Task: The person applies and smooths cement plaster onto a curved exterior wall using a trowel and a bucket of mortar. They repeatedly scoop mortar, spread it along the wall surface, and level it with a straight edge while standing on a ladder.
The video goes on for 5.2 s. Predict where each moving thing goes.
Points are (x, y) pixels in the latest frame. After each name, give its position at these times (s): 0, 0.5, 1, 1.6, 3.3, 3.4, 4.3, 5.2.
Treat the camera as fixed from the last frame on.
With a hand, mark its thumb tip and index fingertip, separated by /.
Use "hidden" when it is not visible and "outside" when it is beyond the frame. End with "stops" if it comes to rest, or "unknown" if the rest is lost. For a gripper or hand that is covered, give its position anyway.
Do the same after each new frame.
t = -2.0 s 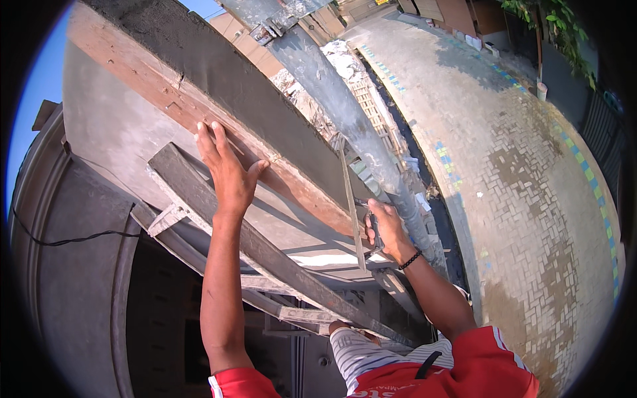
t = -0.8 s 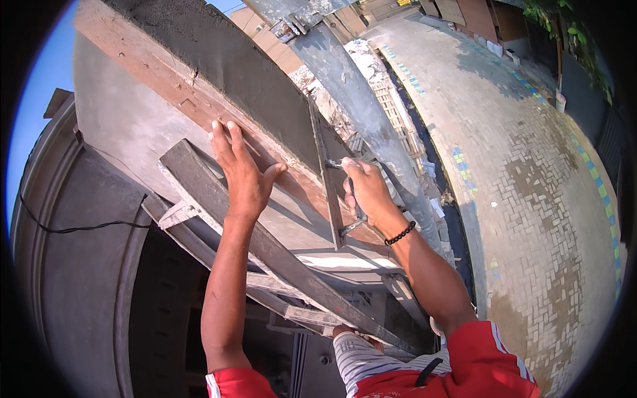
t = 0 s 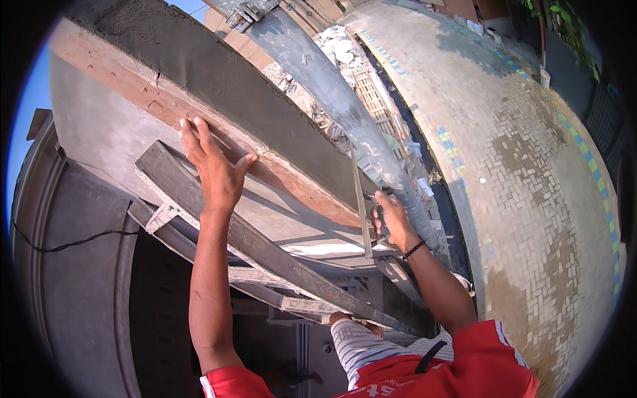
rectangular steel finishing trowel: (361, 204) (271, 190) (375, 213) (230, 144) (230, 82) (233, 78) (257, 101) (248, 115)
left hand: (250, 156)/(200, 117) (241, 154)/(198, 117) (250, 156)/(200, 115) (245, 147)/(209, 120) (202, 114)/(156, 73) (202, 114)/(156, 74) (198, 117)/(153, 75) (200, 119)/(153, 77)
right hand: (378, 193)/(374, 203) (311, 192)/(304, 182) (386, 206)/(381, 212) (249, 118)/(251, 126) (252, 44)/(244, 70) (255, 44)/(248, 68) (274, 80)/(270, 93) (272, 90)/(260, 102)

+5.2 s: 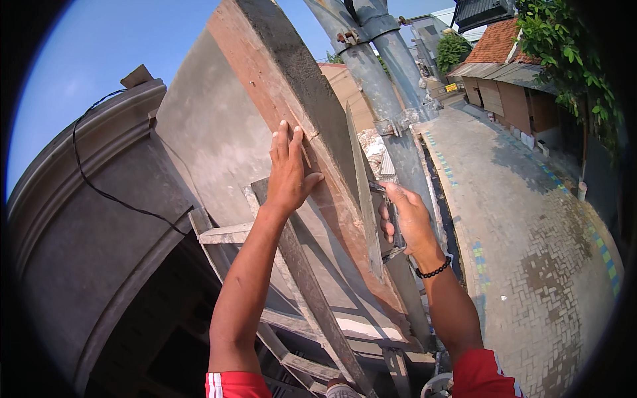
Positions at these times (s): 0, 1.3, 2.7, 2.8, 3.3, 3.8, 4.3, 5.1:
rectangular steel finishing trowel: (365, 194) (363, 209) (314, 220) (325, 249) (386, 262) (331, 151) (390, 266) (360, 239)
right hand: (390, 184)/(374, 188) (376, 212)/(380, 204) (343, 223)/(338, 213) (359, 270)/(353, 252) (402, 257)/(394, 259) (346, 132)/(340, 142) (413, 262)/(394, 262) (377, 231)/(368, 230)

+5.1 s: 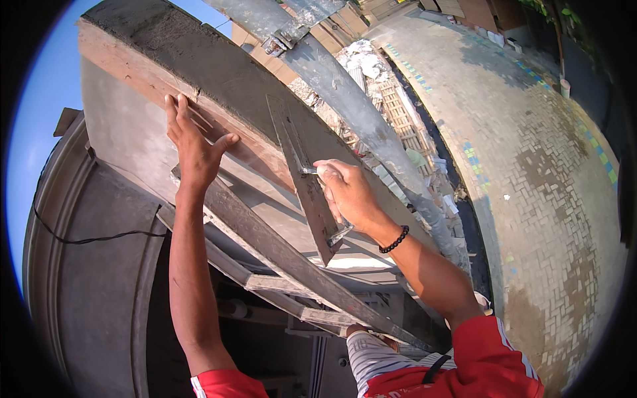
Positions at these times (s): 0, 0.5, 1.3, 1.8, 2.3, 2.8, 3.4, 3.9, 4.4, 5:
rectangular steel finishing trowel: (306, 184) (386, 233) (369, 247) (403, 237) (304, 241) (412, 264) (401, 254) (415, 291) (382, 254) (422, 259)
left hand: (232, 135)/(183, 94) (232, 135)/(184, 93) (226, 136)/(179, 94) (227, 132)/(177, 92) (223, 136)/(176, 98) (217, 129)/(172, 96) (210, 135)/(166, 98) (201, 134)/(162, 100) (212, 131)/(169, 94) (207, 132)/(163, 96)
right hand: (321, 170)/(314, 170) (402, 228)/(395, 229) (389, 247)/(379, 241) (413, 229)/(410, 236) (338, 255)/(327, 238) (424, 253)/(419, 261) (410, 249)/(409, 250) (426, 286)/(419, 287) (396, 257)/(392, 253) (430, 252)/(425, 259)

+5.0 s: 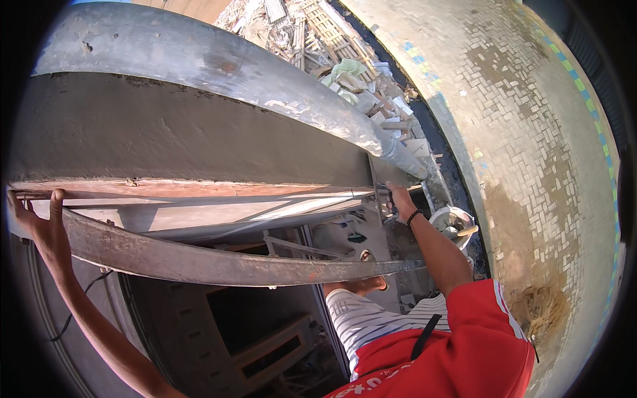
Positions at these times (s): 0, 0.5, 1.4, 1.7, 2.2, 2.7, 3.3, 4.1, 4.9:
rectangular steel finishing trowel: (380, 191) (242, 212) (279, 165) (123, 242) (372, 248) (409, 228) (475, 241) (408, 269) (402, 249)
right hand: (388, 182)/(384, 190) (282, 215)/(276, 202) (288, 144)/(289, 151) (103, 218)/(114, 201) (371, 217)/(360, 203) (443, 233)/(423, 218) (481, 255)/(459, 247) (420, 271)/(412, 271) (470, 236)/(477, 227)

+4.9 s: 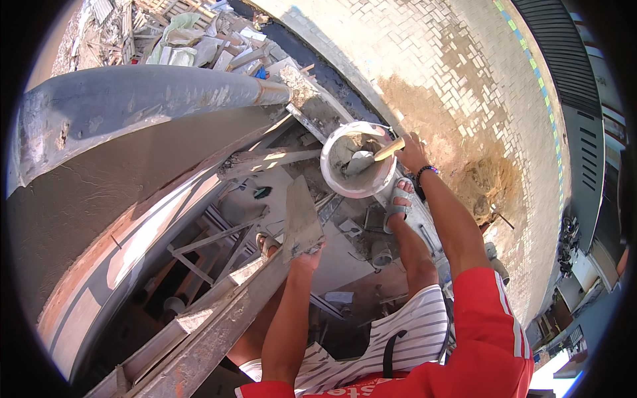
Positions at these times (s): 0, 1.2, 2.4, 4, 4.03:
rectangular steel finishing trowel: (302, 219) (310, 171) (319, 177) (314, 170) (314, 170)
wooden-handled scooping trowel: (370, 159) (378, 159) (360, 152) (372, 154) (372, 153)
left hand: (299, 227)/(309, 226) (310, 176)/(314, 173) (324, 176)/(327, 173) (318, 165)/(324, 155) (318, 165)/(324, 155)
right hand: (397, 152)/(401, 136) (395, 165)/(390, 172) (356, 162)/(354, 168) (389, 166)/(391, 157) (389, 165)/(391, 157)

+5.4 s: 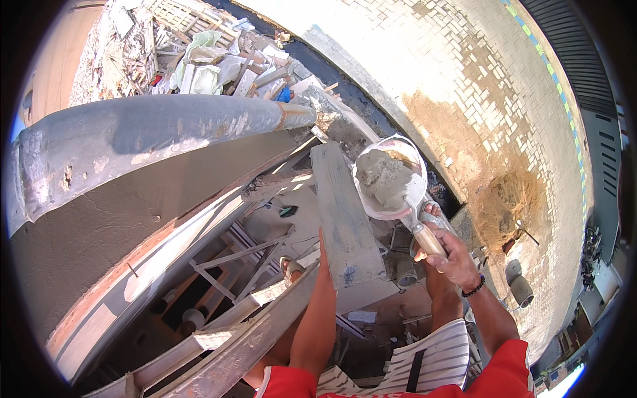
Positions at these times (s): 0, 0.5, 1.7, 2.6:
wooden-handled scooping trowel: (396, 194) (380, 229) (470, 233) (404, 187)
right hand: (427, 260)/(427, 236) (409, 236)/(411, 216) (505, 316)/(464, 292) (411, 214)/(416, 204)

